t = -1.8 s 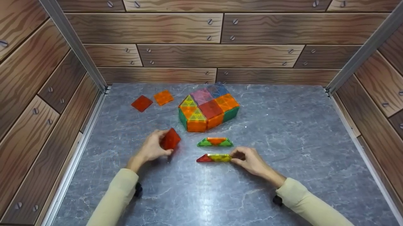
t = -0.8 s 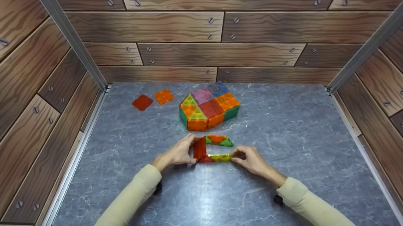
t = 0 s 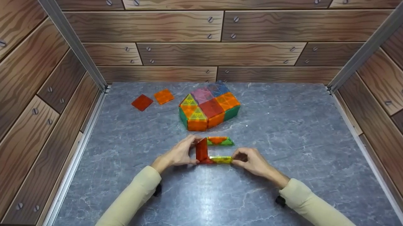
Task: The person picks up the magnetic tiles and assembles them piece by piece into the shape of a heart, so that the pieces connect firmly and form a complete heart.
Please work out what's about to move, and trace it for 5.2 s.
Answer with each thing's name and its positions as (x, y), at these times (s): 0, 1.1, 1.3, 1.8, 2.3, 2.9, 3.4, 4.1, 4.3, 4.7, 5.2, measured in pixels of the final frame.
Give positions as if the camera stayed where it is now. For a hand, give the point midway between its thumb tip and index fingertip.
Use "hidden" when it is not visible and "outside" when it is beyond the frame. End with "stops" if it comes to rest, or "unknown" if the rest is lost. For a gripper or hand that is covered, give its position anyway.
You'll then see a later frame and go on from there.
orange square magnetic tile: (164, 97) (164, 97) (164, 96) (164, 97) (166, 107) (166, 109) (164, 115) (177, 129) (189, 134) (212, 145) (218, 147)
left hand: (206, 152) (174, 112) (174, 112) (174, 112) (175, 123) (174, 114) (171, 119) (184, 135) (196, 140) (218, 149) (224, 152)

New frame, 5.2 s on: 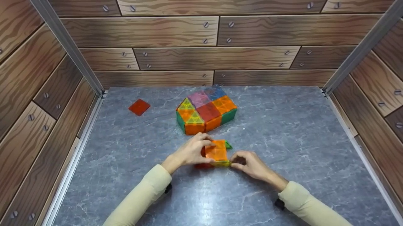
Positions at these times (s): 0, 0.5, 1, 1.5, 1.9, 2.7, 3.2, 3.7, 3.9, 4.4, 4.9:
red square magnetic tile: (139, 107) (139, 107) (139, 107) (139, 107) (140, 107) (151, 124) (152, 125) (158, 130) (165, 131) (196, 140) (221, 149)
left hand: (221, 155) (220, 156) (188, 135) (157, 121) (156, 120) (164, 138) (157, 132) (163, 135) (170, 138) (198, 147) (223, 153)
right hand: (235, 166) (235, 166) (234, 166) (235, 166) (235, 166) (235, 166) (235, 166) (235, 166) (235, 165) (236, 154) (230, 152)

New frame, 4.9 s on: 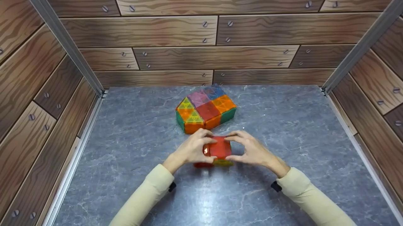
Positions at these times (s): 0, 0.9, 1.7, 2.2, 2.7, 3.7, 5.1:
red square magnetic tile: (199, 153) (200, 152) (200, 152) (199, 153) (202, 156) (206, 153) (218, 145)
orange square magnetic tile: (215, 149) (215, 149) (215, 149) (215, 151) (217, 153) (223, 159) (233, 145)
red square magnetic tile: (220, 148) (234, 150) (230, 151) (229, 152) (232, 155) (237, 151) hidden
green and orange trapezoid tile panel: hidden hidden hidden hidden hidden (222, 143) (229, 132)
left hand: (222, 152) (217, 153) (216, 153) (213, 153) (215, 155) (216, 151) (222, 139)
right hand: (229, 151) (237, 153) (233, 154) (232, 153) (234, 146) (239, 147) (245, 134)

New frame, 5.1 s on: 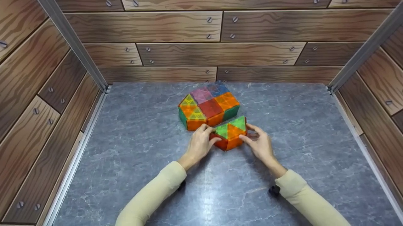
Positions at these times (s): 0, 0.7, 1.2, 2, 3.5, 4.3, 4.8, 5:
red square magnetic tile: (220, 143) (221, 138) (219, 132) (215, 130) (207, 131) (205, 134) hidden hidden
orange square magnetic tile: (236, 143) (237, 137) (234, 132) (233, 130) (225, 136) (221, 139) (209, 146) (207, 146)
green and orange trapezoid tile panel: (231, 129) (232, 125) (229, 119) (227, 118) (222, 124) (220, 126) (210, 132) (210, 132)
left hand: (224, 137) (222, 133) (220, 128) (208, 121) (215, 128) (217, 133) (207, 137) (213, 140)
right hand: (248, 132) (244, 132) (242, 128) (243, 112) (239, 110) (237, 109) (235, 114) (234, 104)

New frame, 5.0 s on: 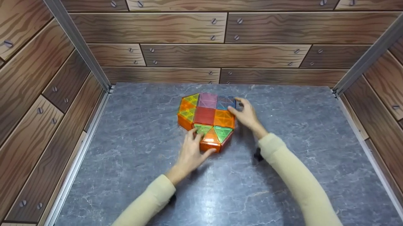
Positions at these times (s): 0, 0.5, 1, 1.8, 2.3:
orange square magnetic tile: (210, 148) (210, 149) (196, 147) hidden hidden
red square magnetic tile: (227, 141) (226, 142) (217, 151) (196, 149) (195, 148)
green and orange trapezoid tile panel: (212, 134) (213, 135) (207, 137) (195, 129) (195, 129)
large multicolored magnetic tile structure: (207, 111) (208, 112) (217, 117) (224, 124) (223, 124)
left hand: (215, 143) (219, 142) (209, 145) (197, 139) (200, 140)
right hand: (237, 106) (237, 106) (249, 120) (250, 124) (241, 111)

